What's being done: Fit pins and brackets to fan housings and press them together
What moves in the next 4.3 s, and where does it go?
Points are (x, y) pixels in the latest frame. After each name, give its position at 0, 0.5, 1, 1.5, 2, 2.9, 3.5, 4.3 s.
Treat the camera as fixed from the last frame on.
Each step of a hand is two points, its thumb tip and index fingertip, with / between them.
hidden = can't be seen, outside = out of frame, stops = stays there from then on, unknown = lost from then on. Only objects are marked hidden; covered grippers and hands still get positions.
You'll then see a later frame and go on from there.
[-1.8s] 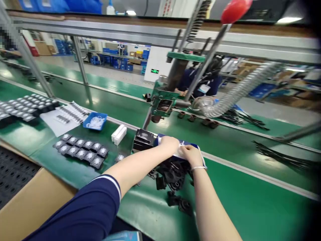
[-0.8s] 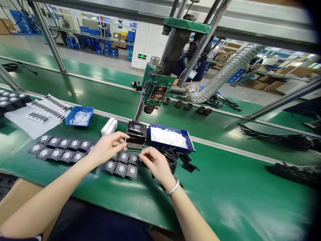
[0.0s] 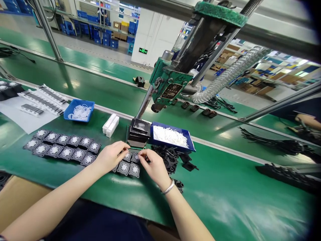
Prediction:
small white pin: hidden hidden hidden (173, 130) (137, 141) (133, 162) hidden hidden
left hand: (126, 150)/(129, 149) (128, 151)/(131, 154) (125, 157)/(129, 149) (114, 149)/(119, 143) (140, 151)/(141, 139) (126, 164)/(130, 161) (125, 163)/(128, 164) (120, 160)/(123, 161)
right hand: (140, 156)/(138, 157) (136, 157)/(137, 158) (168, 130)/(172, 135) (170, 128)/(176, 135) (138, 144)/(139, 150) (141, 162)/(139, 161) (138, 170)/(135, 169) (165, 129)/(169, 133)

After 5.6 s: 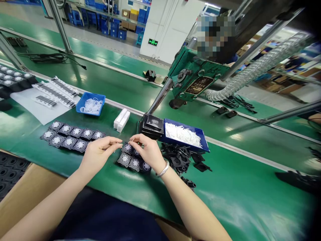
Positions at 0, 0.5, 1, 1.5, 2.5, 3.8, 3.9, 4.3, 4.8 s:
black fan housing with white impeller: (145, 166) (145, 166) (145, 166) (147, 166) hidden hidden hidden (149, 183) (151, 180)
black fan housing with white impeller: (149, 154) (149, 154) (149, 154) (149, 154) hidden (136, 149) stops
black fan housing with white impeller: (135, 163) (135, 163) (135, 163) (136, 162) hidden hidden hidden (123, 157) (123, 157)
black fan housing with white impeller: (136, 152) (136, 152) (136, 152) (139, 150) hidden (126, 146) stops
black fan housing with white impeller: (124, 159) (124, 159) (124, 159) (127, 160) (119, 155) hidden hidden (112, 154) (112, 154)
black fan housing with white impeller: (128, 148) (128, 148) (128, 148) (127, 147) (125, 146) (116, 143) stops
black plastic bracket: hidden hidden hidden hidden (174, 168) (156, 178) (155, 179) (165, 190) (168, 182)
left hand: (121, 144)/(121, 143) (129, 155)/(127, 156) (128, 154)/(126, 154) (134, 177)/(141, 144) (147, 177)/(156, 161) (138, 169)/(143, 159) (139, 164)/(142, 158) (153, 192)/(157, 173) (152, 190)/(152, 168)
right hand: (130, 143)/(130, 142) (131, 144)/(132, 139) (149, 147)/(148, 150) (140, 171)/(151, 148) (168, 168)/(169, 165) (152, 187)/(149, 176) (157, 189)/(152, 175) (160, 191)/(160, 185) (159, 188)/(162, 183)

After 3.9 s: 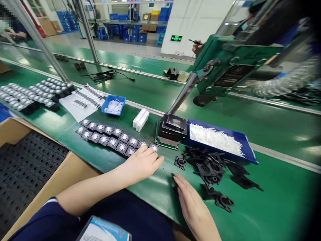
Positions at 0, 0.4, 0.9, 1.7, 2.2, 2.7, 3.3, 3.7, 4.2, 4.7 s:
black fan housing with white impeller: hidden (169, 185) (170, 182) (167, 181) (184, 118) (185, 113) (187, 123) (246, 163) outside outside
black fan housing with white impeller: (153, 148) (153, 148) (153, 148) (153, 148) (153, 148) (153, 148) (153, 148) (156, 153) (160, 159) (169, 178)
black plastic bracket: (175, 181) (185, 196) (181, 187) (172, 181) (187, 113) (189, 108) (192, 118) (248, 158) outside outside
black plastic bracket: hidden (212, 191) (212, 191) (212, 191) (212, 191) (212, 191) (212, 191) (212, 191) (212, 191) (195, 187)
left hand: (158, 164)/(161, 158) (173, 196)/(179, 176) (172, 193)/(172, 170) (171, 194)/(173, 173) (191, 122)/(186, 111) (195, 118)/(189, 108) (194, 129)/(192, 118) (185, 158)/(190, 144) (159, 161)/(165, 159) (173, 184)/(176, 172)
right hand: (178, 194)/(172, 178) (181, 197)/(182, 191) (180, 192)/(183, 187) (170, 188)/(172, 183) unknown

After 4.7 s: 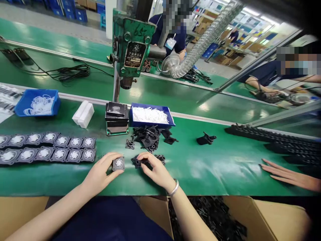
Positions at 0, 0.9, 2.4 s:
black fan housing with white impeller: (118, 164) (116, 164) (116, 103)
black plastic bracket: (139, 161) (120, 164) (117, 97)
left hand: (121, 169)/(122, 157) (120, 170)/(119, 153) (124, 106)/(120, 96)
right hand: (145, 164)/(139, 160) (117, 167)/(119, 162) unknown

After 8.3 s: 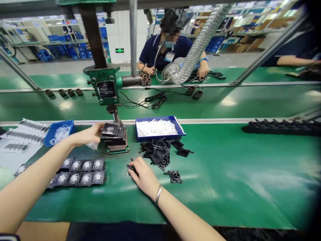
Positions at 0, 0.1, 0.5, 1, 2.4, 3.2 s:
black fan housing with white impeller: (98, 177) (98, 177) (98, 177) (98, 177) (100, 179) (116, 190)
black plastic bracket: (131, 168) (132, 169) (132, 168) (132, 168) (131, 170) (120, 190)
left hand: (105, 139)/(109, 125) (110, 144)/(109, 127) (117, 141)/(113, 127) (119, 139)/(112, 122) (100, 183)/(105, 171) (123, 197)/(120, 176)
right hand: (130, 170)/(128, 167) (130, 170)/(128, 167) (130, 170)/(129, 166) (131, 170)/(129, 166) (129, 171)/(130, 168) (115, 196)/(116, 191)

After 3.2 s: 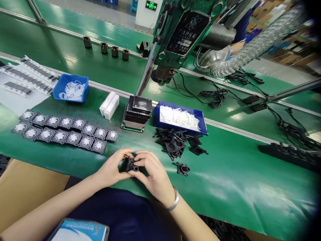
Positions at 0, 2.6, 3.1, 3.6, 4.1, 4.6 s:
black fan housing with white impeller: (129, 165) (223, 130) (272, 143) hidden hidden hidden
black fan housing with white impeller: (113, 135) (113, 135) (113, 135) (113, 135) (121, 146) (130, 158)
black plastic bracket: (134, 166) (225, 127) (276, 140) hidden hidden hidden
black plastic bracket: (198, 150) (198, 150) (198, 150) (198, 150) (204, 157) (140, 160)
left hand: (133, 172)/(133, 153) (163, 156)/(174, 148) unknown
right hand: (130, 171)/(133, 167) (219, 130)/(231, 130) (271, 138)/(280, 140) (250, 136)/(249, 137) (202, 159)/(202, 155) (150, 168)/(147, 156)

